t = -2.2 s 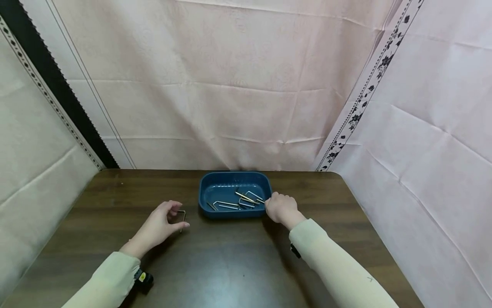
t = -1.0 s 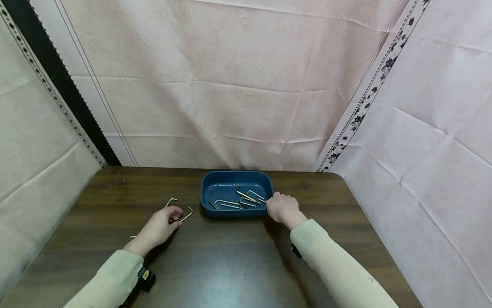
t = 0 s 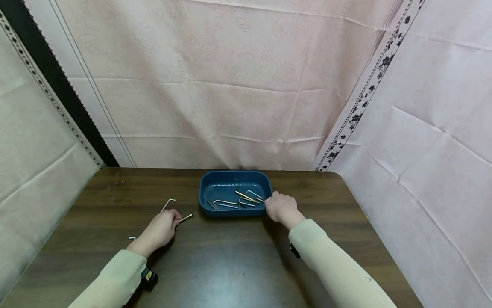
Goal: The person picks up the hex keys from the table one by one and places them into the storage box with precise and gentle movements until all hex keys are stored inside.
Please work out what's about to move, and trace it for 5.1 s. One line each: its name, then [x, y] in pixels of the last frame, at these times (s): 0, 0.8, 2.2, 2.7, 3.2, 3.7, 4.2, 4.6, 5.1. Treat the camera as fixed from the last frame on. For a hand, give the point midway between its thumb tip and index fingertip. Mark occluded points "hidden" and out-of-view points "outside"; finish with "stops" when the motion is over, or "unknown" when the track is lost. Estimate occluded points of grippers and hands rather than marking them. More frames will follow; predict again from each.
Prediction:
metal hex key: [185, 218] [188, 209] [219, 194] [223, 206] stops
metal hex key: [166, 204] [166, 204] [166, 204] [166, 204] [167, 204] [167, 203] [168, 202] [171, 205] [176, 195]
left hand: [176, 221] [180, 213] [212, 197] [212, 199] [193, 189] [169, 195] [166, 205] [166, 207] [173, 196]

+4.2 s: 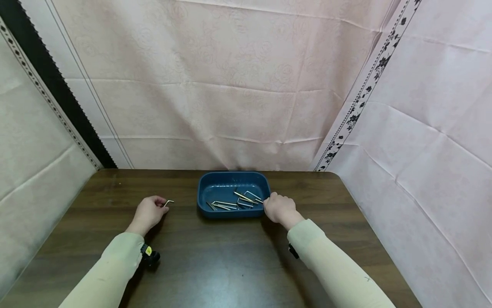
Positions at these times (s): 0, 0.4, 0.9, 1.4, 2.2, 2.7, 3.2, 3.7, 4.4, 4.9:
metal hex key: [166, 204] [170, 207] [175, 196] [202, 182] [219, 190] [229, 197] stops
left hand: [165, 206] [164, 209] [172, 197] [200, 186] [218, 188] [214, 186] [201, 198] [160, 212] [138, 228] [135, 230]

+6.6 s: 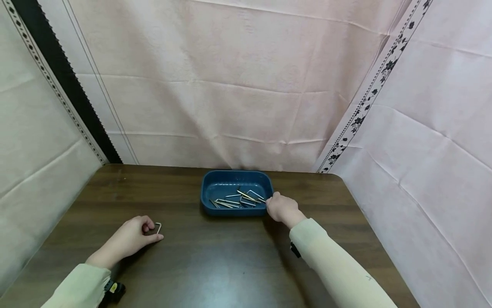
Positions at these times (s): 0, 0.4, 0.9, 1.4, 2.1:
metal hex key: [159, 228] [162, 229] [180, 197] [213, 186] hidden
left hand: [156, 231] [156, 231] [176, 201] [209, 189] unknown

